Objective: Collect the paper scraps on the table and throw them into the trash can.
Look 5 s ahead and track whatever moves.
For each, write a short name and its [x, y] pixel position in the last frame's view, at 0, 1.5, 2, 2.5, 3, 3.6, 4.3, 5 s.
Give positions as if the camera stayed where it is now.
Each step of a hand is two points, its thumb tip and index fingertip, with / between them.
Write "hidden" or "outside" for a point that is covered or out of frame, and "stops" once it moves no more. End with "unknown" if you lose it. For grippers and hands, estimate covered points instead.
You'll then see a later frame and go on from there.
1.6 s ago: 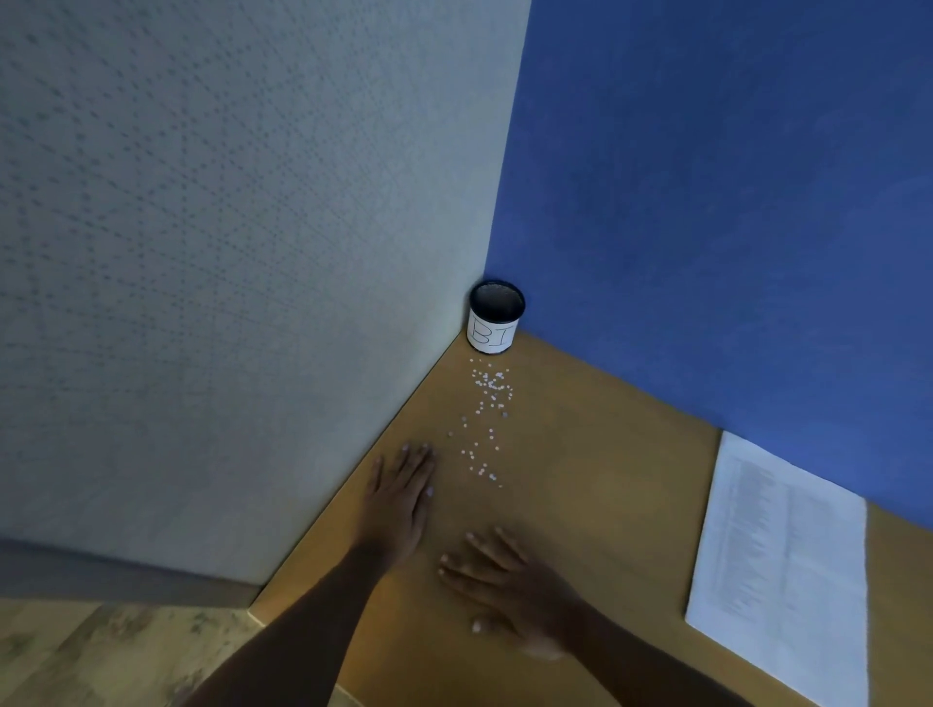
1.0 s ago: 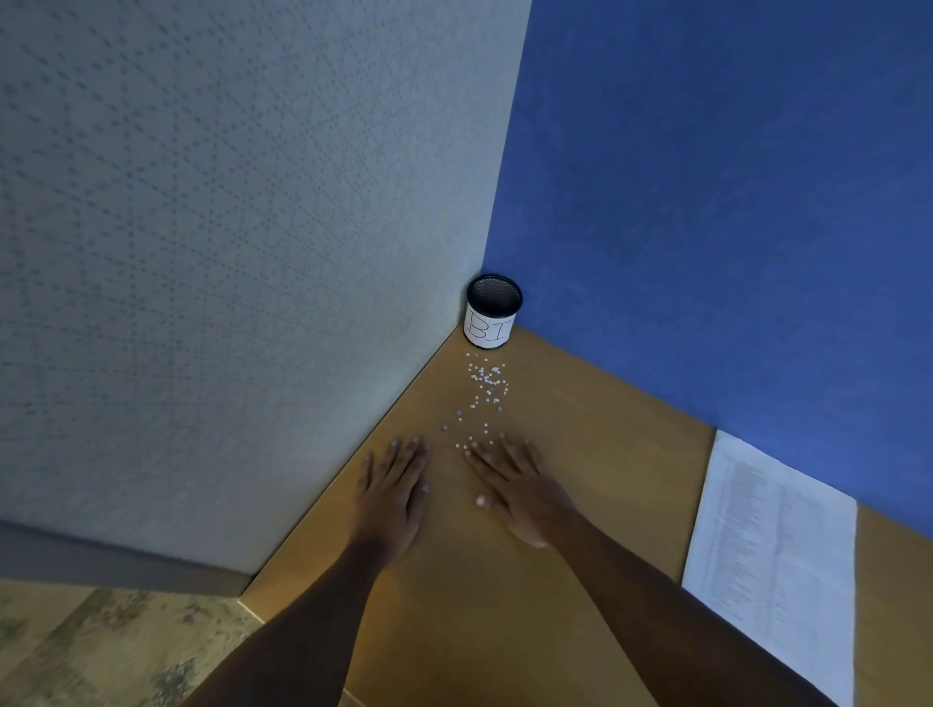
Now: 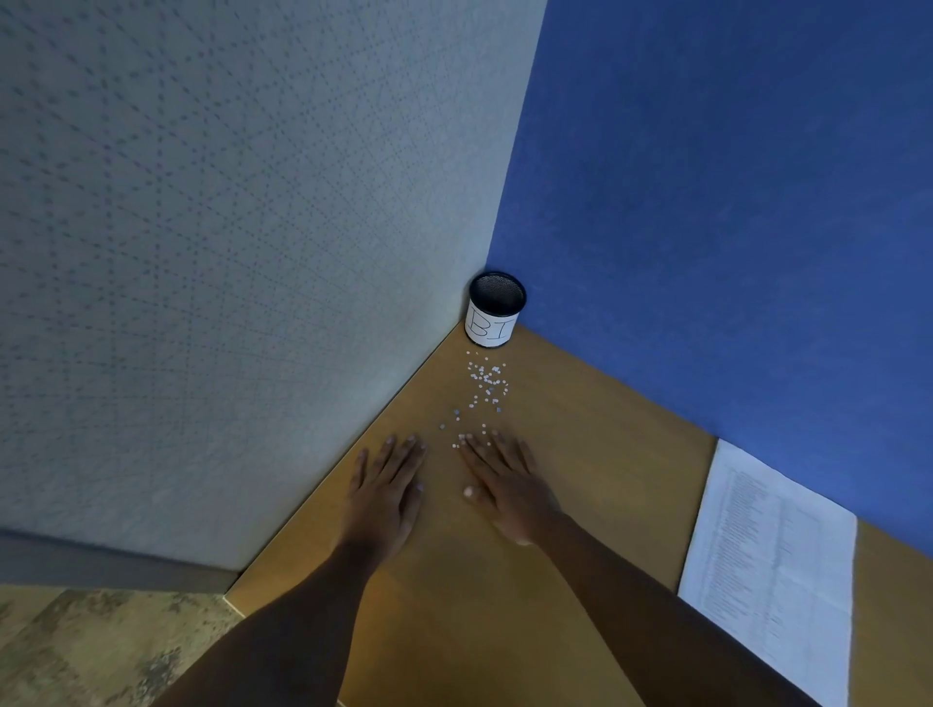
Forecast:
small white paper scraps: [485, 394] [472, 421] [475, 411] [461, 423] [468, 431] [477, 440] [493, 383] [502, 283]
right hand: [469, 483]/[466, 438] [457, 390]/[466, 352] [479, 405]/[492, 360] [449, 424]/[454, 388] [473, 451]/[459, 432] [490, 438]/[481, 431] [485, 376]/[480, 376] [514, 277]/[501, 280]

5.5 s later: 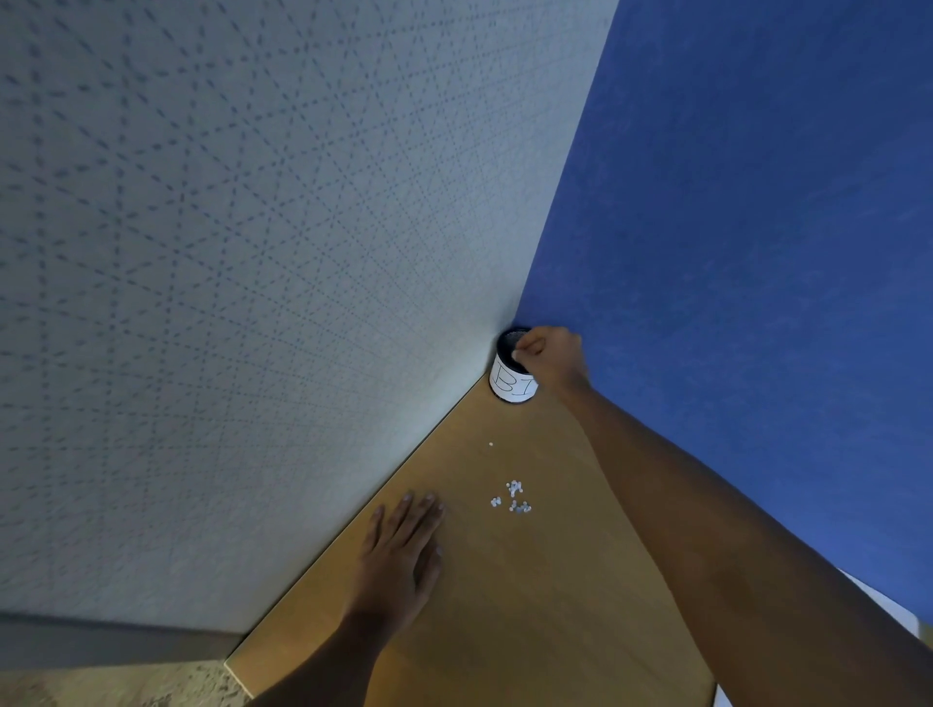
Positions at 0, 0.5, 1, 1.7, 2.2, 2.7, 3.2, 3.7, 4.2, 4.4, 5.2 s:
small white paper scraps: [513, 499] [513, 499] [513, 499] [513, 499] [518, 500] [511, 498] [511, 497] [505, 494] [495, 494] [496, 493] [539, 383]
right hand: [519, 355]/[515, 351] [497, 439]/[495, 445] [503, 437]/[499, 444] [502, 457]/[504, 462] [535, 479]/[523, 480] [525, 499]/[524, 499] [525, 496]/[510, 493] [497, 498]/[502, 487] [506, 494]/[496, 501] [510, 501]/[497, 505] [534, 378]/[542, 385]

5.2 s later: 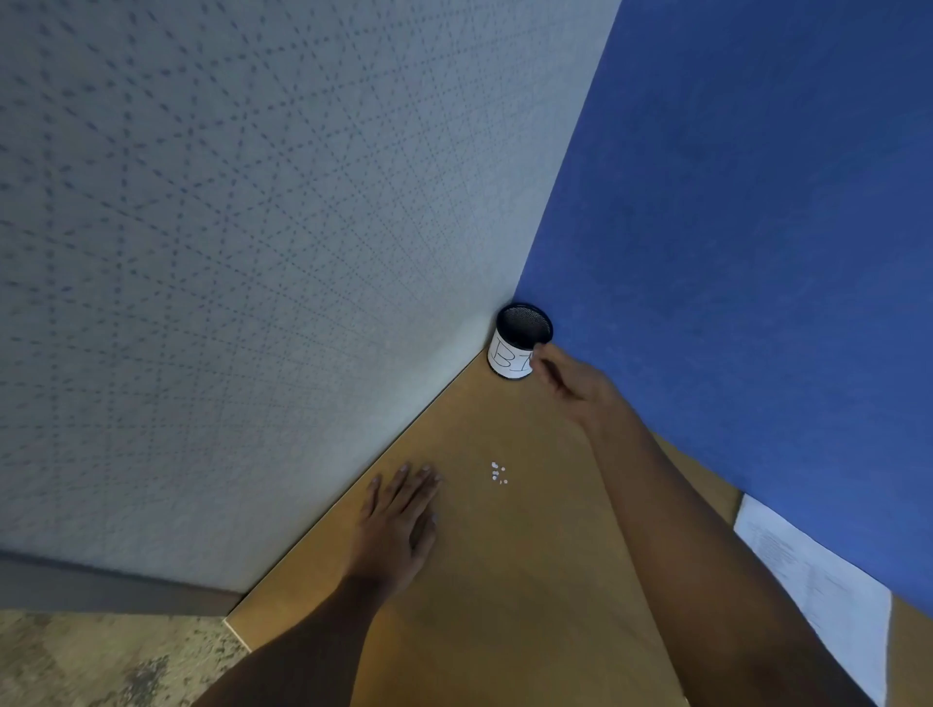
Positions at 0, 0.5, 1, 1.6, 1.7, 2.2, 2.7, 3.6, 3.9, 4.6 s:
small white paper scraps: [538, 357] [522, 328] [498, 471] [498, 471] [499, 475] [493, 480] [507, 426] [533, 325] [501, 476] [501, 476]
right hand: [533, 352]/[540, 359] [530, 326]/[521, 319] [529, 330]/[522, 318] [510, 465]/[485, 461] [508, 472]/[483, 460] [510, 484]/[487, 472] [503, 476]/[495, 465] [530, 327]/[531, 325] [537, 310]/[527, 304] [518, 390]/[505, 382]

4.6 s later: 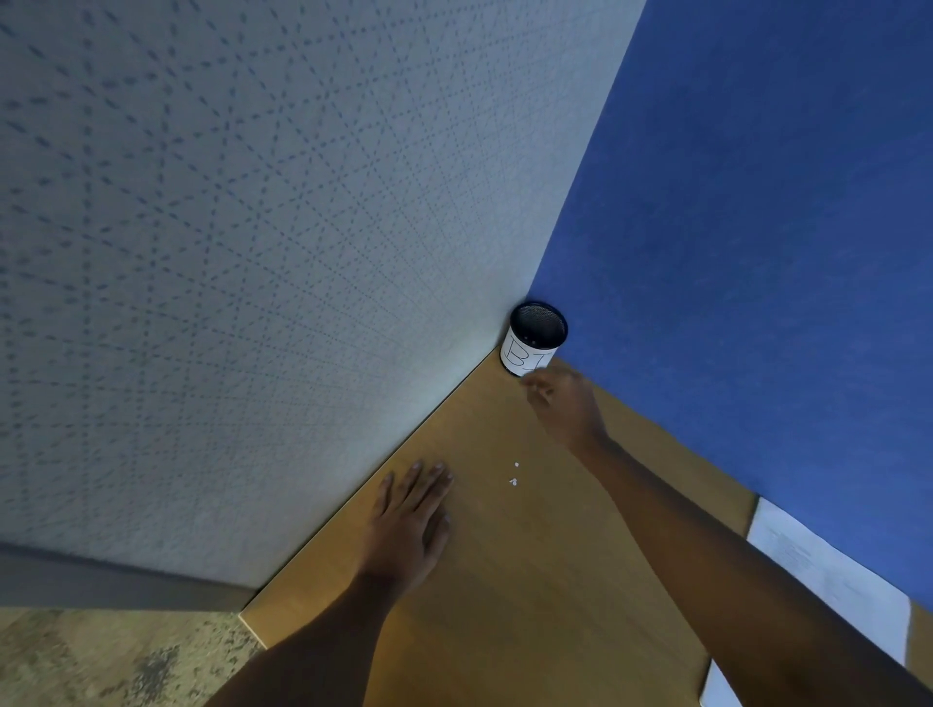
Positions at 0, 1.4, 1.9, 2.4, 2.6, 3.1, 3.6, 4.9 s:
small white paper scraps: [515, 477] hidden [545, 411] [548, 318] [518, 474] [518, 474] [520, 474] hidden
right hand: [532, 391]/[519, 382] [519, 499]/[512, 476] [548, 409]/[538, 404] [563, 321]/[544, 316] [558, 314]/[540, 310] [521, 372]/[515, 372] [524, 468]/[517, 470] [561, 325]/[542, 325]

